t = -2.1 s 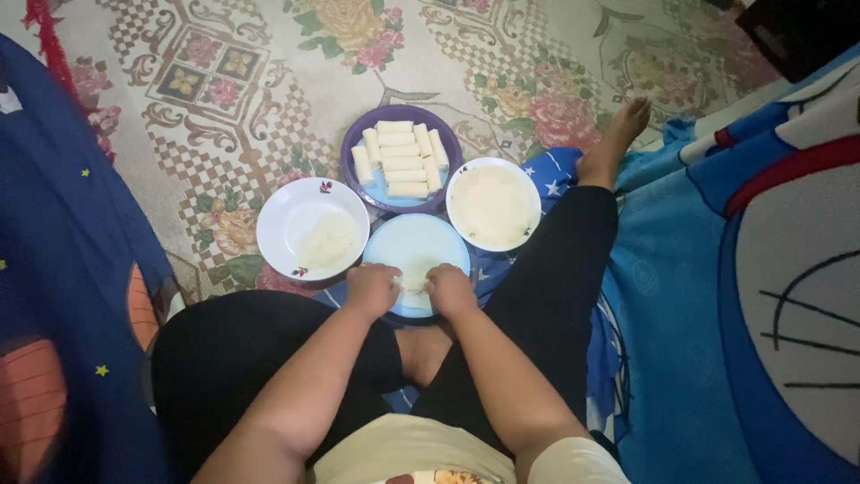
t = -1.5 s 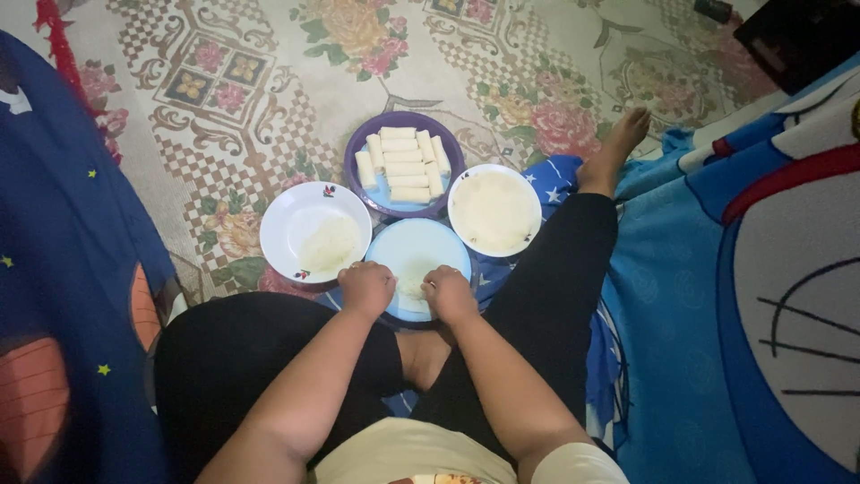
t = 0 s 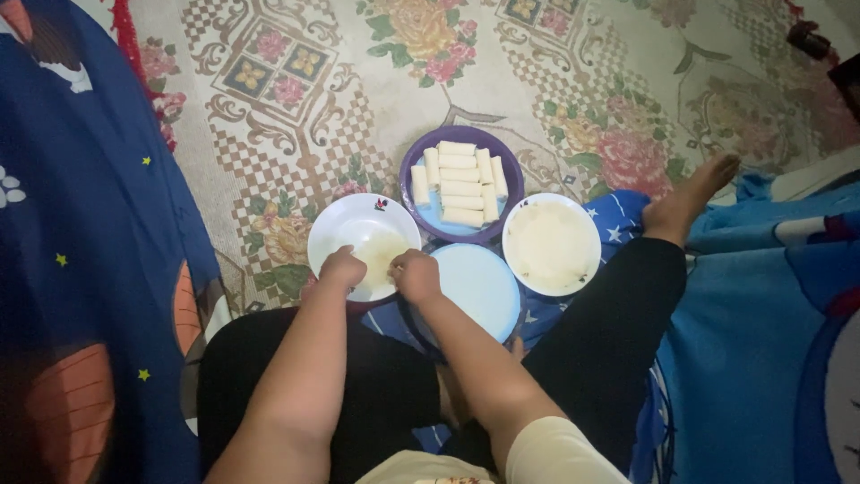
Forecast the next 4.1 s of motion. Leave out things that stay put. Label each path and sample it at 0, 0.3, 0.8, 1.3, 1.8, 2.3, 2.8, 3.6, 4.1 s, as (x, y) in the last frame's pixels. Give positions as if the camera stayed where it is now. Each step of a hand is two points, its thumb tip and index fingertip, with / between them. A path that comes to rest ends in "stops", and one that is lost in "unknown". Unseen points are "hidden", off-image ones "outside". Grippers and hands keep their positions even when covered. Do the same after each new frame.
pinch of pale shredded filling: hidden hidden hidden (391, 270) (384, 255) (427, 259) (459, 311) (461, 313) hidden
left hand: (357, 267)/(350, 248) (355, 264)/(357, 253) (373, 278)/(378, 274) (382, 267)/(384, 265) (379, 255)/(380, 245) (421, 253)/(416, 245) (445, 303)/(447, 299) (441, 310)/(450, 302) (428, 300)/(434, 295)
right hand: (393, 271)/(394, 268) (398, 256)/(399, 255) (392, 255)/(390, 251) (393, 277)/(392, 267) (380, 264)/(383, 249) (434, 273)/(435, 263) (470, 309)/(468, 301) (480, 313)/(474, 307) (482, 315)/(480, 310)

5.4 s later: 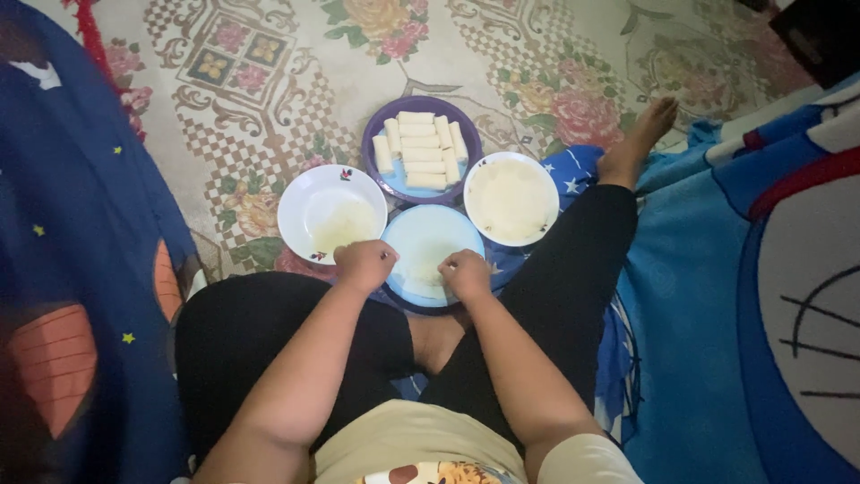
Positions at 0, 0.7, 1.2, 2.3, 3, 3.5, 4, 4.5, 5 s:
pinch of pale shredded filling: hidden hidden (355, 246) (384, 228) (433, 277) hidden hidden hidden hidden
left hand: (383, 253)/(392, 262) (335, 251)/(335, 234) (335, 242)/(348, 235) (378, 236)/(381, 230) (377, 248)/(386, 243) (391, 256)/(394, 258) (396, 256)/(399, 257) (411, 274)/(412, 256) (407, 273)/(410, 250)
right hand: (443, 266)/(445, 266) (380, 250)/(381, 249) (365, 245)/(364, 245) (388, 227)/(389, 224) (445, 276)/(442, 273) (443, 277)/(440, 269) (444, 272)/(444, 267) (450, 275)/(446, 264) (451, 272)/(447, 261)

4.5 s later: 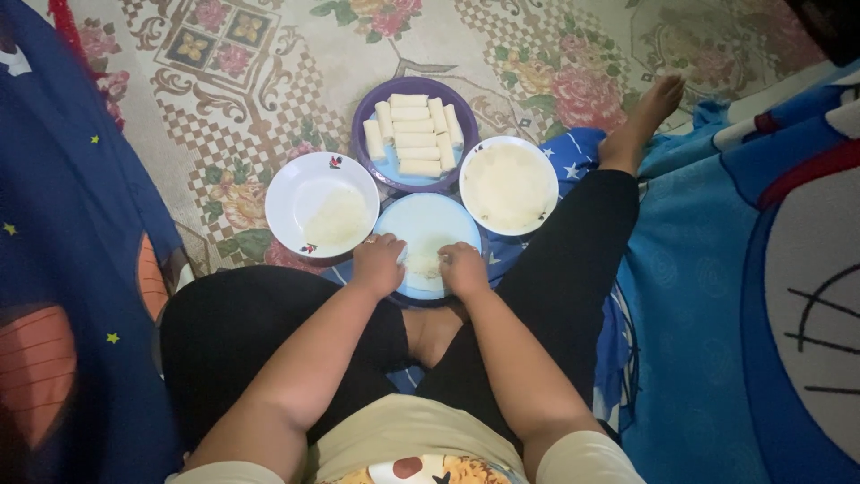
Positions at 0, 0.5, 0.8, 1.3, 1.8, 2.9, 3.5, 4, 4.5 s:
pinch of pale shredded filling: hidden hidden hidden hidden hidden (330, 214) (332, 205) (389, 225) (426, 264)
left hand: (403, 264)/(404, 244) (400, 263)/(402, 238) (363, 234)/(371, 237) (344, 240)/(342, 224) (341, 245)/(346, 231) (344, 209)/(338, 199) (341, 226)/(335, 215) (387, 230)/(392, 221) (407, 265)/(416, 248)
right hand: (444, 264)/(440, 253) (445, 261)/(441, 249) (444, 256)/(441, 253) (388, 243)/(389, 242) (364, 237)/(371, 232) (340, 208)/(335, 203) (325, 191)/(322, 186) (393, 224)/(393, 220) (446, 272)/(440, 264)

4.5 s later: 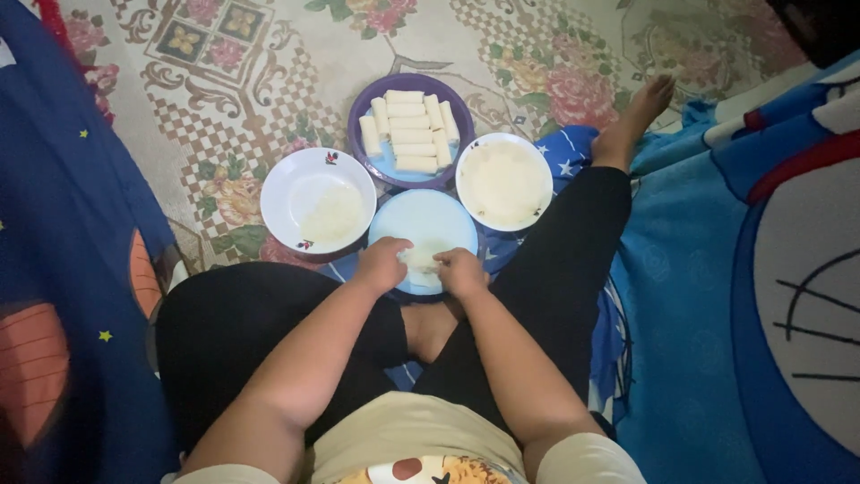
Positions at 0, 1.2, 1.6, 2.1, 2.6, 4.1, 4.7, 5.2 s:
pinch of pale shredded filling: hidden hidden hidden hidden hidden (377, 214) (424, 262) hidden
left hand: (403, 262)/(412, 245) (400, 271)/(403, 245) (387, 258)/(392, 258) (338, 227)/(335, 219) (330, 242)/(339, 230) (386, 226)/(379, 209) (405, 256)/(410, 252) (382, 245)/(388, 238)
right hand: (442, 268)/(436, 260) (438, 269)/(437, 253) (432, 255)/(434, 256) (383, 235)/(385, 234) (359, 233)/(363, 223) (379, 207)/(379, 203) (440, 265)/(438, 265) (455, 251)/(451, 247)

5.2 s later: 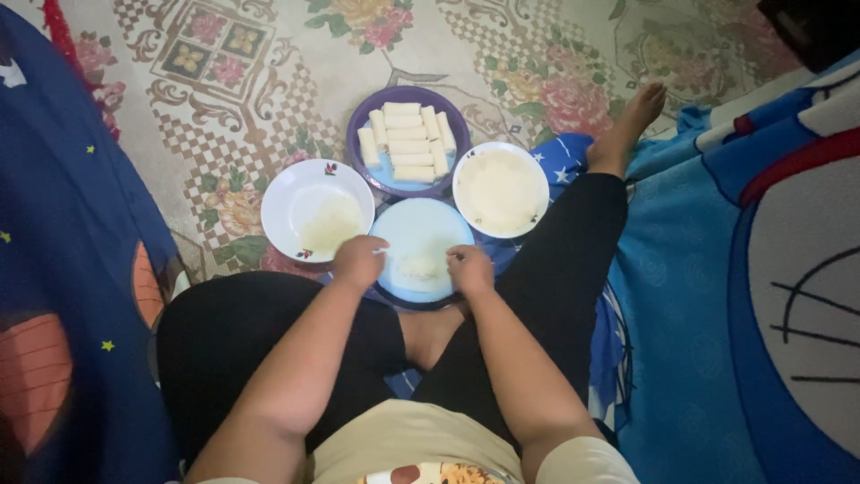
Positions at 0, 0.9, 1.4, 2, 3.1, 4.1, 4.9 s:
left hand: (380, 252)/(387, 246) (403, 268)/(410, 256) (375, 246)/(372, 247) (377, 257)/(372, 259) (388, 257)/(388, 254) (379, 257)/(374, 258) (415, 254)/(411, 250)
right hand: (453, 259)/(449, 254) (441, 268)/(436, 255) (465, 255)/(475, 254) (460, 260)/(471, 263) (438, 268)/(441, 262) (419, 275)/(423, 260) (428, 266)/(427, 256)

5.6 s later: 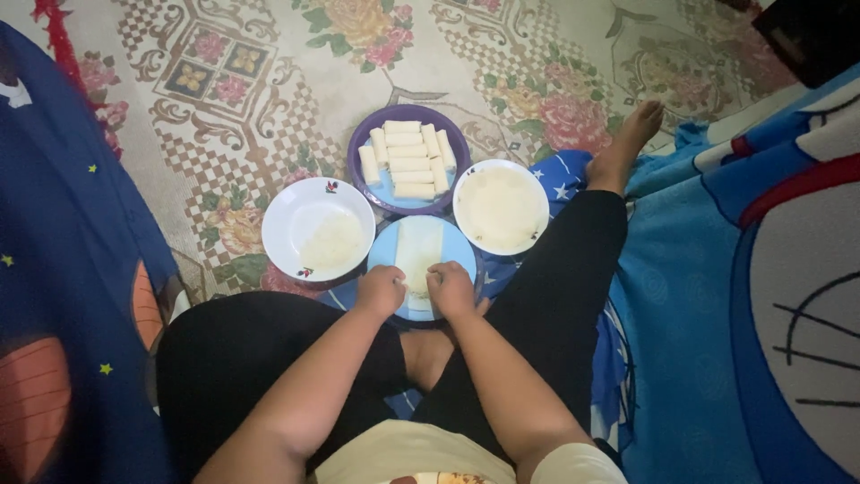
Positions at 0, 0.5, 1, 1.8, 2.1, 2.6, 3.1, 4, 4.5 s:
left hand: (400, 282)/(402, 278) (401, 281)/(400, 279) (415, 285)/(416, 284) (412, 269)/(413, 259) (412, 260)/(417, 248) (423, 239)/(427, 234) (423, 232)/(423, 234) (384, 280)/(392, 274) (392, 291)/(394, 290)
right hand: (430, 277)/(429, 272) (425, 275)/(426, 274) (422, 269)/(425, 274) (432, 277)/(435, 280) (436, 275)/(437, 272) (440, 277)/(436, 273) (437, 276)/(432, 272) (439, 279)/(433, 271) (439, 289)/(436, 288)

